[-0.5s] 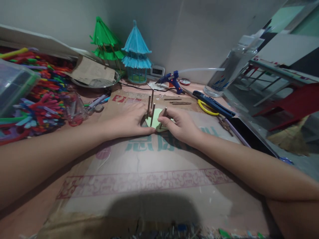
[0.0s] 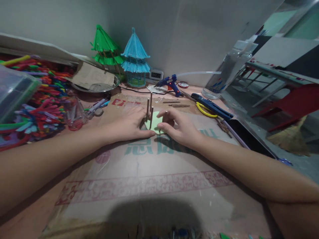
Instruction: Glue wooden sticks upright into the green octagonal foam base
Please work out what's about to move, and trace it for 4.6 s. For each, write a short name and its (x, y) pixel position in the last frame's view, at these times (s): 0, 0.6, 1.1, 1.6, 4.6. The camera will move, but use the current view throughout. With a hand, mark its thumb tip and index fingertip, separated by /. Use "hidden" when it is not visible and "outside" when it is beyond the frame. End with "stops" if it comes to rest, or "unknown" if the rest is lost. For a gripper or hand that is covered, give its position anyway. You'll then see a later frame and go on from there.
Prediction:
right hand: (156, 125)/(158, 120) (162, 121)/(158, 109) (158, 121)/(161, 126) (157, 122)/(160, 127) (166, 110)/(163, 104)

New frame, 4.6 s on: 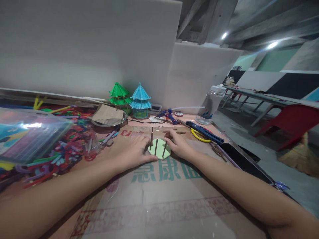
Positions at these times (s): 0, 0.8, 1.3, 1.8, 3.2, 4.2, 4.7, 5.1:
brown wooden stick: (164, 149) (164, 149) (164, 149) (164, 149) (163, 147) (160, 145) stops
right hand: (165, 138)/(162, 133) (166, 138)/(162, 133) (165, 138)/(162, 133) (166, 137)/(163, 132) (164, 143)/(163, 143) (166, 136)/(163, 134) (165, 142)/(162, 137) (164, 143)/(161, 138)

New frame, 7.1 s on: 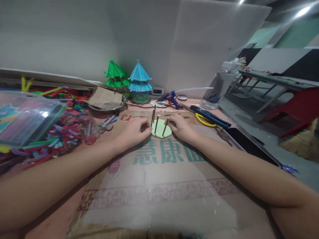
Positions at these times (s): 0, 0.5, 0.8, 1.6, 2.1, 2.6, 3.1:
green octagonal foam base with upright sticks: (161, 128) (161, 128) (159, 126) (161, 134) (161, 138) (163, 142) (163, 136)
brown wooden stick: (165, 127) (167, 127) (169, 121) (159, 133) (153, 134) (155, 140) (163, 137)

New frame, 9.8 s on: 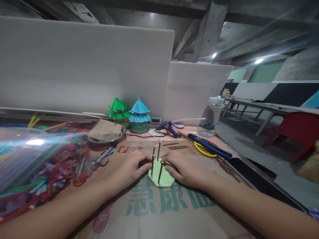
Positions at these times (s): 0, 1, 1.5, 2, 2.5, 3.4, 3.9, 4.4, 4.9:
green octagonal foam base with upright sticks: (161, 173) (157, 168) (157, 167) (158, 163) (161, 163) (159, 164) (160, 163) (157, 160) (156, 163)
brown wooden stick: (160, 173) (152, 167) (154, 166) (154, 163) (158, 160) (154, 163) (154, 162) (150, 159) (163, 177)
left hand: (152, 164)/(151, 166) (146, 159)/(147, 160) (147, 159)/(147, 160) (144, 159)/(150, 155) (147, 159)/(151, 154) (149, 161)/(148, 163) (149, 162)/(149, 160) (147, 160)/(148, 159) (146, 159)/(146, 159)
right hand: (166, 167)/(160, 165) (165, 172)/(161, 162) (167, 164)/(162, 160) (167, 162)/(164, 158) (168, 161)/(165, 156) (168, 162)/(163, 158) (168, 159)/(165, 155) (173, 139)/(172, 131) (166, 132)/(169, 129)

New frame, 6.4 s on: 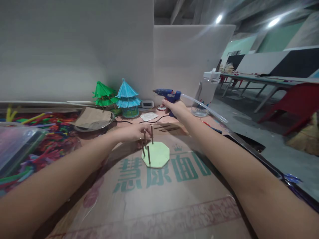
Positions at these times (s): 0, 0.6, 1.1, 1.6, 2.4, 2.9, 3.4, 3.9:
blue hot glue gun: (169, 95) (163, 91) (158, 91) (159, 89) (155, 90) (153, 95) (152, 95) (157, 92)
brown wooden stick: (162, 126) (162, 126) (161, 125) (147, 112) (123, 122) (124, 118) (104, 117) (77, 130)
left hand: (153, 138)/(151, 137) (156, 128)/(158, 123) (155, 128)/(155, 128) (140, 121)/(139, 122) (131, 117)/(130, 132) (131, 117)/(130, 117) (115, 114)/(123, 113) (104, 105)/(107, 89)
right hand: (162, 101)/(162, 106) (154, 97)/(155, 100) (147, 99)/(149, 102) (150, 98)/(151, 103) (137, 106)/(145, 105) (134, 111)/(138, 108) (133, 109)/(136, 108) (138, 107)/(144, 105)

